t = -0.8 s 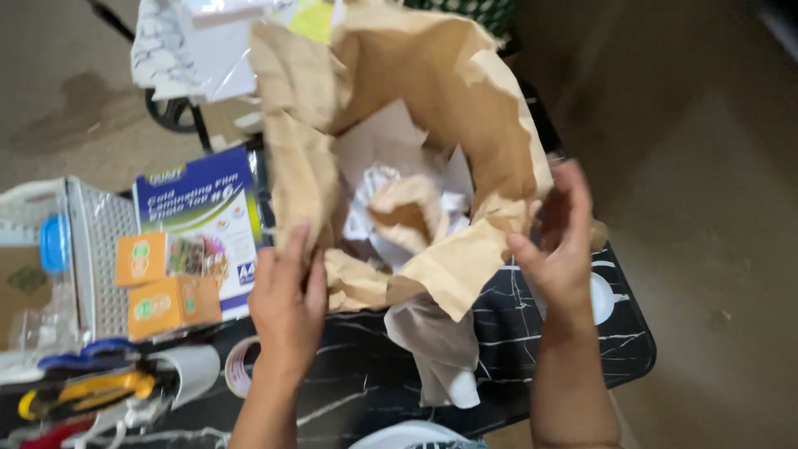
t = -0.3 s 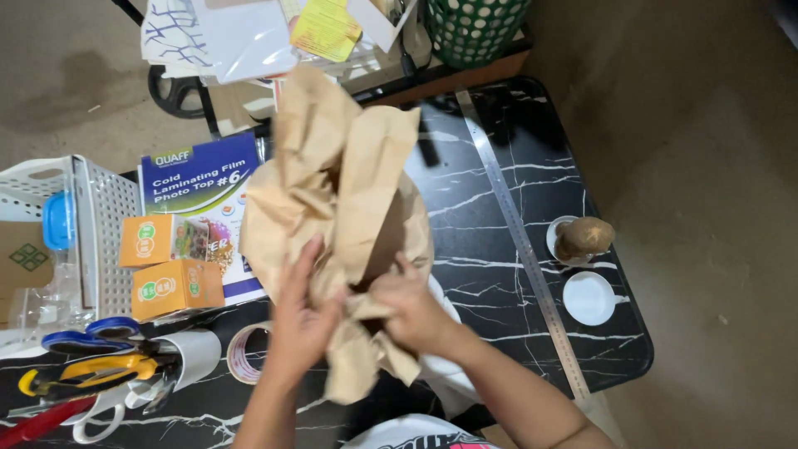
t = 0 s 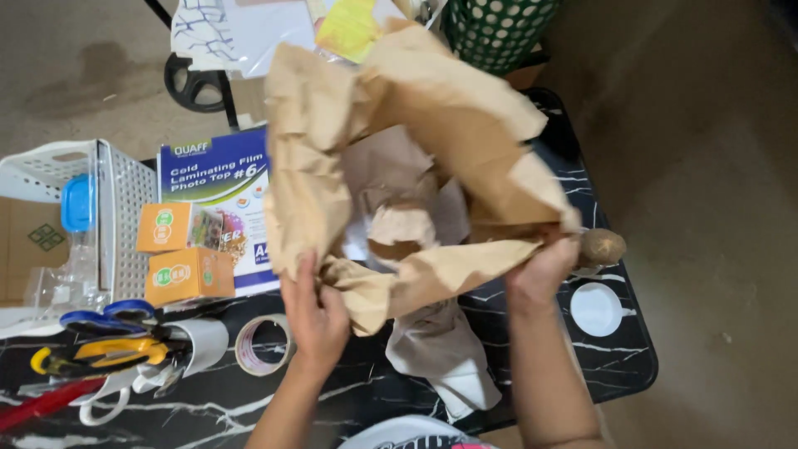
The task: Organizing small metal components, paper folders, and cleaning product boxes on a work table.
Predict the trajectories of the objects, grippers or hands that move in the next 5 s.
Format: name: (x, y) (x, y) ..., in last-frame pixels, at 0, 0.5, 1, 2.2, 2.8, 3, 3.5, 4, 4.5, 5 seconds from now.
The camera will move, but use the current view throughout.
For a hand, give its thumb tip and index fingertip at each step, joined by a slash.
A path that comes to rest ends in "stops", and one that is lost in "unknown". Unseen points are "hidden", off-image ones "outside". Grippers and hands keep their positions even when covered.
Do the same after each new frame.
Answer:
brown paper bag: (405, 181) (379, 217) (528, 181) (424, 141) (443, 148) (449, 157) (427, 124) stops
yellow and black flyer: (348, 29) (348, 29) (348, 29) (348, 29) (384, 55) (465, 110) (455, 164) (408, 186) (420, 228) (477, 127)
left hand: (322, 288)/(309, 253) (472, 330)/(445, 246) (429, 250)/(425, 223) (371, 239)/(368, 203) (376, 229)/(376, 201) (366, 238)/(363, 212) (432, 194)/(393, 124) (383, 142)/(418, 137) (396, 136)/(432, 140) (433, 133)/(397, 75)
right hand: (551, 211)/(531, 199) (463, 301)/(462, 245) (630, 223)/(662, 188) (371, 108)/(372, 106) (443, 43)/(452, 23) (520, 103)/(521, 77) (528, 145)/(535, 134) (457, 208)/(444, 200) (374, 244)/(381, 171) (506, 91)/(502, 103)

